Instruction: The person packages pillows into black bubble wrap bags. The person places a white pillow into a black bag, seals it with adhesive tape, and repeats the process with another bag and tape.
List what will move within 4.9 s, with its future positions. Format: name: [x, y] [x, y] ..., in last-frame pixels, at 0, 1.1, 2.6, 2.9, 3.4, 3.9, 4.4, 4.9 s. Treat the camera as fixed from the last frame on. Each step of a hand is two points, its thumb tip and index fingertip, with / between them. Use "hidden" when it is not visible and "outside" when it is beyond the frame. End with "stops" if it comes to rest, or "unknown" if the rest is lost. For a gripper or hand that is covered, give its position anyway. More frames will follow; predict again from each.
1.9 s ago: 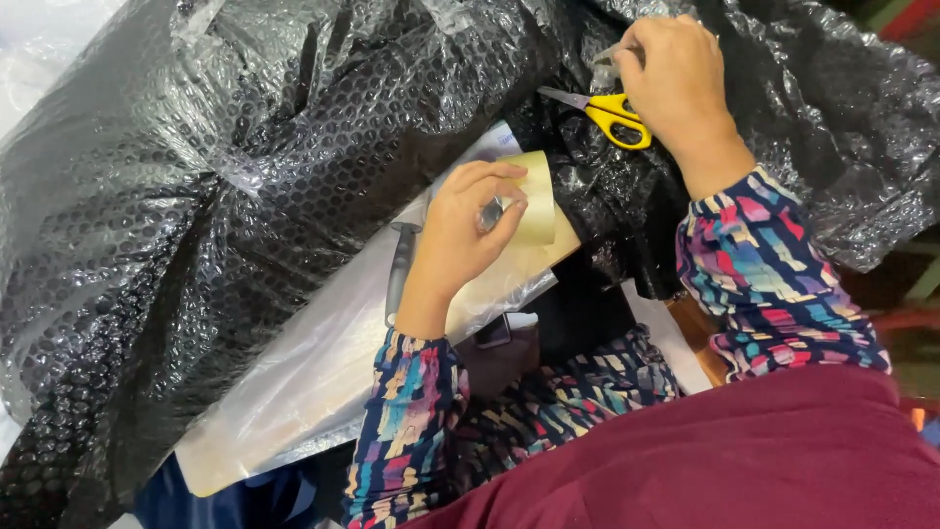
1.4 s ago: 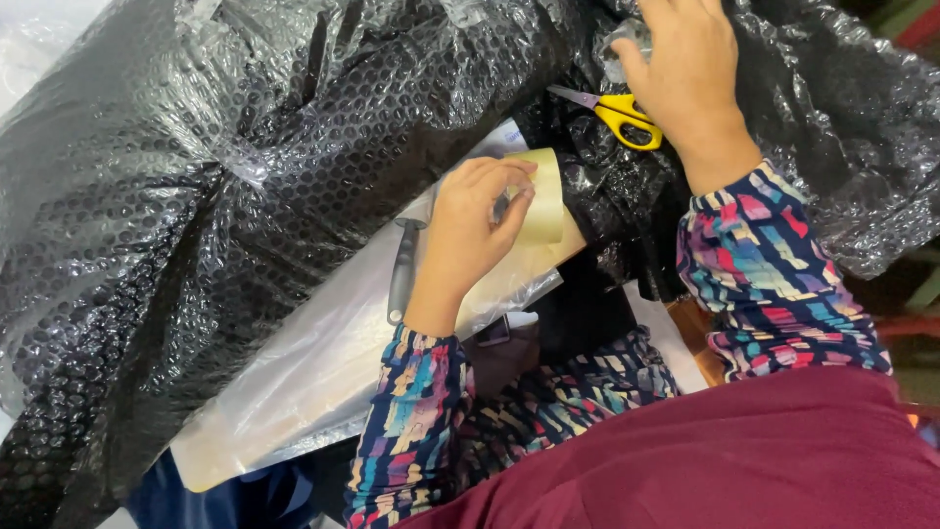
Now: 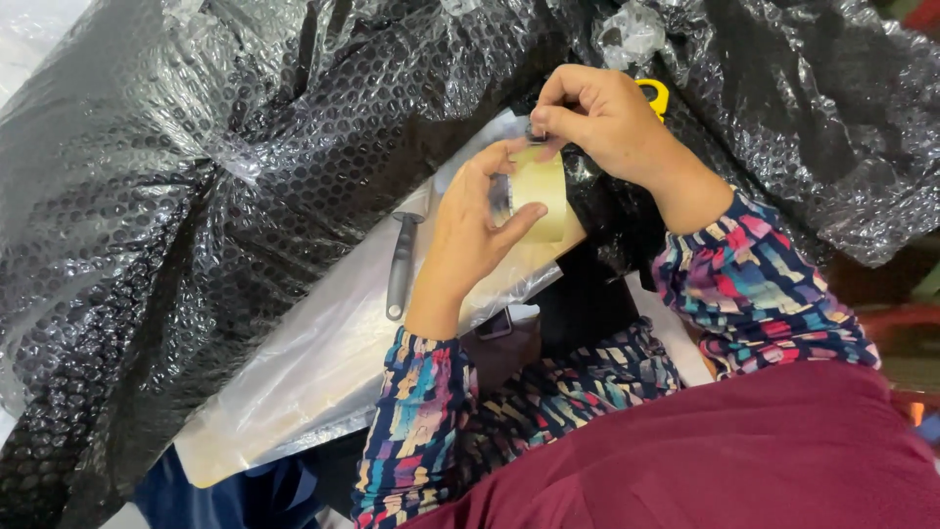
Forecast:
yellow-handled scissors: [646, 96] [646, 96] [628, 156] [654, 138] [644, 153] [625, 151] stops
left hand: [542, 208]/[516, 152] [518, 157]/[533, 148] [531, 165]/[530, 141] stops
right hand: [533, 113]/[545, 125] [534, 135]/[538, 130] [663, 173]/[628, 156] [670, 175]/[638, 142] [672, 199]/[639, 150] [655, 188]/[623, 142] [654, 185]/[622, 144] [659, 164]/[625, 141]

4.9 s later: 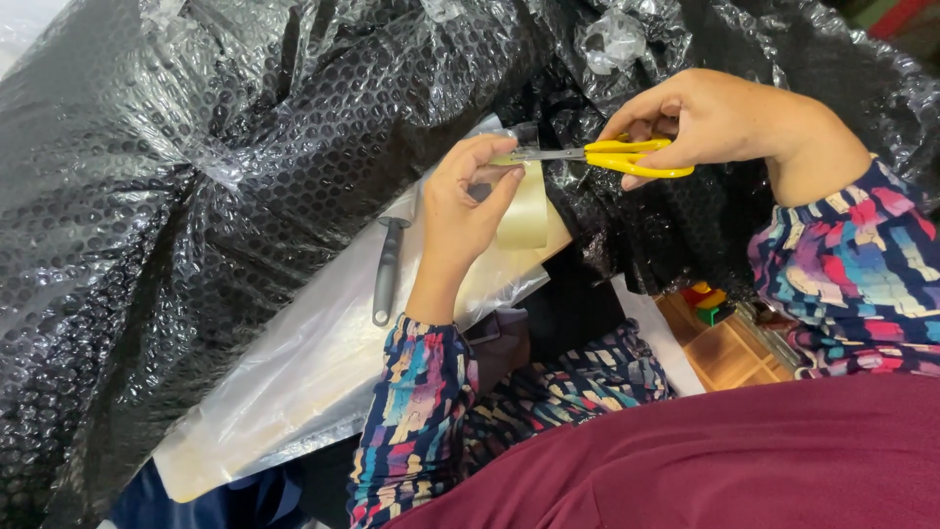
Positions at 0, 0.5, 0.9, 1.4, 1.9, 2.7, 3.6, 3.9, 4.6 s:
yellow-handled scissors: [595, 153] [595, 151] [596, 151] [594, 159] [588, 155] [572, 159] [567, 161] [571, 153] [570, 149]
short strip of clear tape: hidden hidden hidden hidden hidden hidden hidden [508, 129] [499, 104]
left hand: [516, 171]/[514, 144] [515, 170]/[515, 144] [516, 170]/[514, 144] [515, 172]/[515, 145] [517, 173]/[517, 146] [517, 173]/[517, 145] [518, 174]/[517, 145] [518, 176]/[512, 136] [517, 172]/[495, 114]
right hand: [634, 168]/[601, 146] [633, 168]/[605, 143] [636, 159]/[609, 146] [628, 191]/[592, 155] [621, 172]/[592, 149] [600, 185]/[576, 155] [594, 192]/[572, 163] [601, 176]/[578, 155] [584, 176]/[587, 148]

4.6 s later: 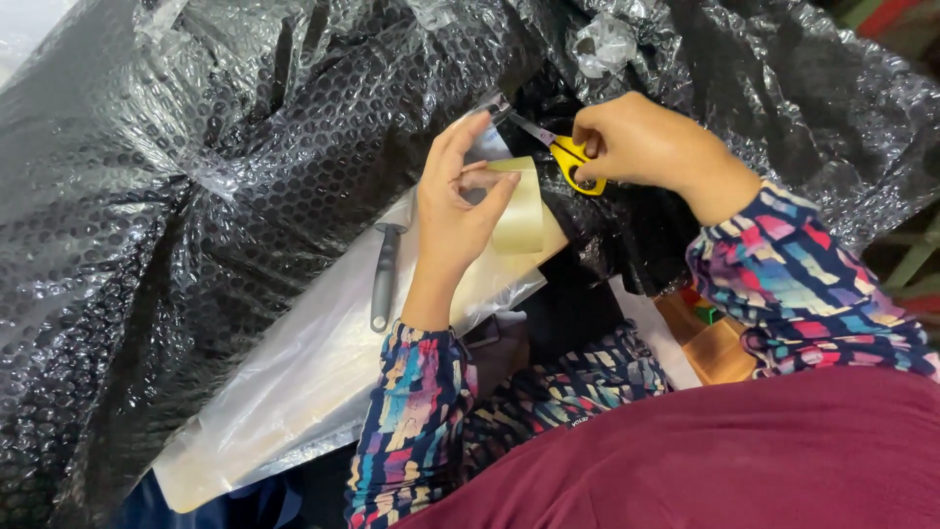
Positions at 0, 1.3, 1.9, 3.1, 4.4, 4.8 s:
yellow-handled scissors: [564, 151] [575, 178] [575, 178] [575, 178] [575, 178] hidden
crumpled wad of clear tape: [604, 46] [533, 139] hidden [410, 242] hidden hidden
short strip of clear tape: [492, 109] [482, 99] [470, 132] [175, 358] hidden [62, 490]
pillow wrapped in black bubble wrap: [217, 185] [217, 185] [217, 185] [217, 185] [224, 189] [213, 206]
left hand: [512, 175]/[488, 118] [511, 185]/[483, 114] [482, 198]/[464, 141] outside outside outside
right hand: [578, 178]/[580, 150] [523, 155]/[537, 121] [492, 127]/[488, 125] [175, 336]/[165, 337] [53, 521]/outside [56, 483]/outside

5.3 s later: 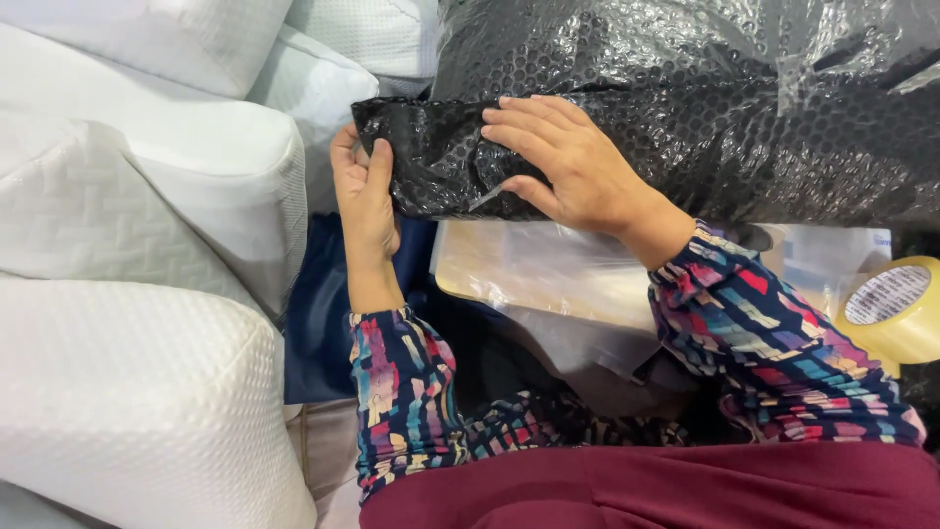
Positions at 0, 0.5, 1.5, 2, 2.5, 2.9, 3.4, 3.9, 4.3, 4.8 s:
short strip of clear tape: [486, 195] [445, 156] [445, 148] [445, 148] [443, 148] [435, 140] [432, 132] [429, 137] [433, 149] [446, 122]
pillow wrapped in black bubble wrap: [698, 103] [686, 104] [688, 108] [690, 108] [689, 109] [687, 111] [687, 115] [682, 118] [684, 117] [690, 116]
left hand: [381, 143]/[364, 125] [385, 205]/[368, 189] [448, 201]/[415, 189] [439, 211]/[410, 202] [436, 209]/[425, 203] [423, 207]/[418, 189] [454, 217]/[411, 207] [457, 220]/[425, 189] [460, 211]/[455, 215] [448, 160]/[416, 144]
right hand: [503, 183]/[484, 132] [467, 135]/[447, 158] [470, 126]/[452, 147] [473, 127]/[454, 146] [473, 127]/[451, 148] [461, 120]/[450, 141] [458, 115]/[451, 135] [455, 119]/[451, 138] [454, 133]/[460, 143] [477, 104]/[459, 129]

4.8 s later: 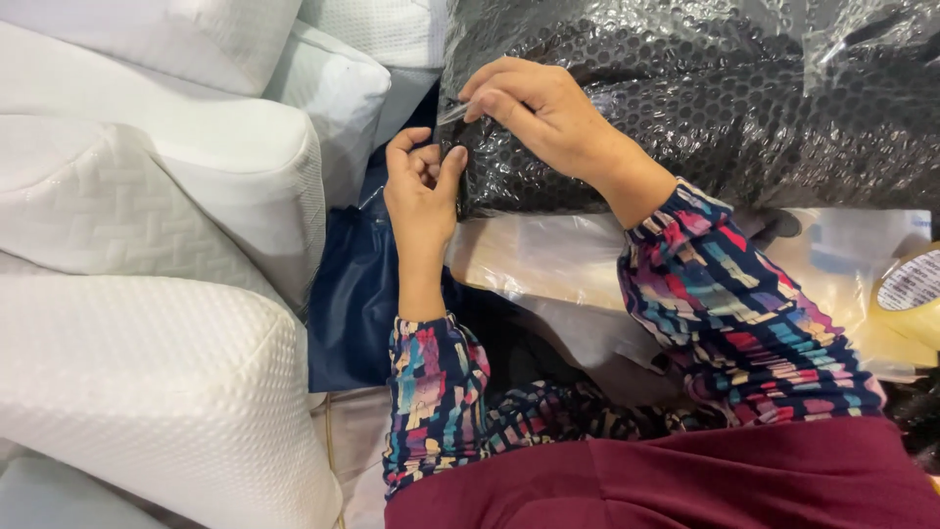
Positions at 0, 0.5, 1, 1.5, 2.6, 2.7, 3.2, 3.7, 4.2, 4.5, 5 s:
short strip of clear tape: [454, 113] [500, 102] [506, 89] [471, 92] [456, 105] [460, 113] stops
pillow wrapped in black bubble wrap: [708, 97] [713, 94] [719, 91] [716, 88] [695, 90] [693, 89] [692, 89] [685, 94] [688, 93] [692, 94] [704, 91]
left hand: [458, 150]/[426, 135] [448, 143]/[436, 144] [464, 139]/[462, 108] [459, 131]/[462, 103] [460, 136]/[459, 119] [460, 134]/[458, 120] [460, 137]/[459, 124] [458, 138]/[458, 122] [449, 131]/[459, 128] stops
right hand: [484, 93]/[467, 119] [535, 95]/[511, 85] [545, 77]/[527, 79] [497, 76]/[494, 87] [469, 89]/[483, 109] [463, 103]/[484, 116] [467, 129]/[475, 99] [476, 201]/[464, 128] [483, 204]/[472, 156] [469, 169]/[457, 124] [483, 173]/[483, 115]

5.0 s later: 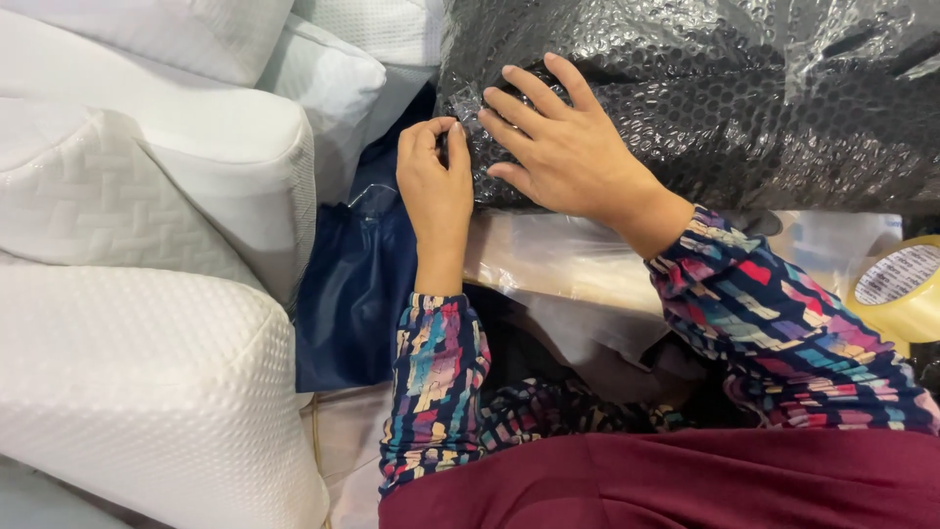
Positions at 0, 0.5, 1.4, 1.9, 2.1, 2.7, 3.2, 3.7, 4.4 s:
pillow wrapped in black bubble wrap: [699, 97] [748, 96] [801, 100] [805, 98] [872, 88] stops
left hand: [454, 130]/[455, 125] [489, 138]/[460, 86] [589, 150]/[554, 85] [585, 111]/[577, 38] [822, 154]/[830, 86] outside outside outside outside
right hand: [485, 171]/[486, 114] [511, 180]/[507, 107] [830, 234]/[938, 167] outside outside outside outside outside outside

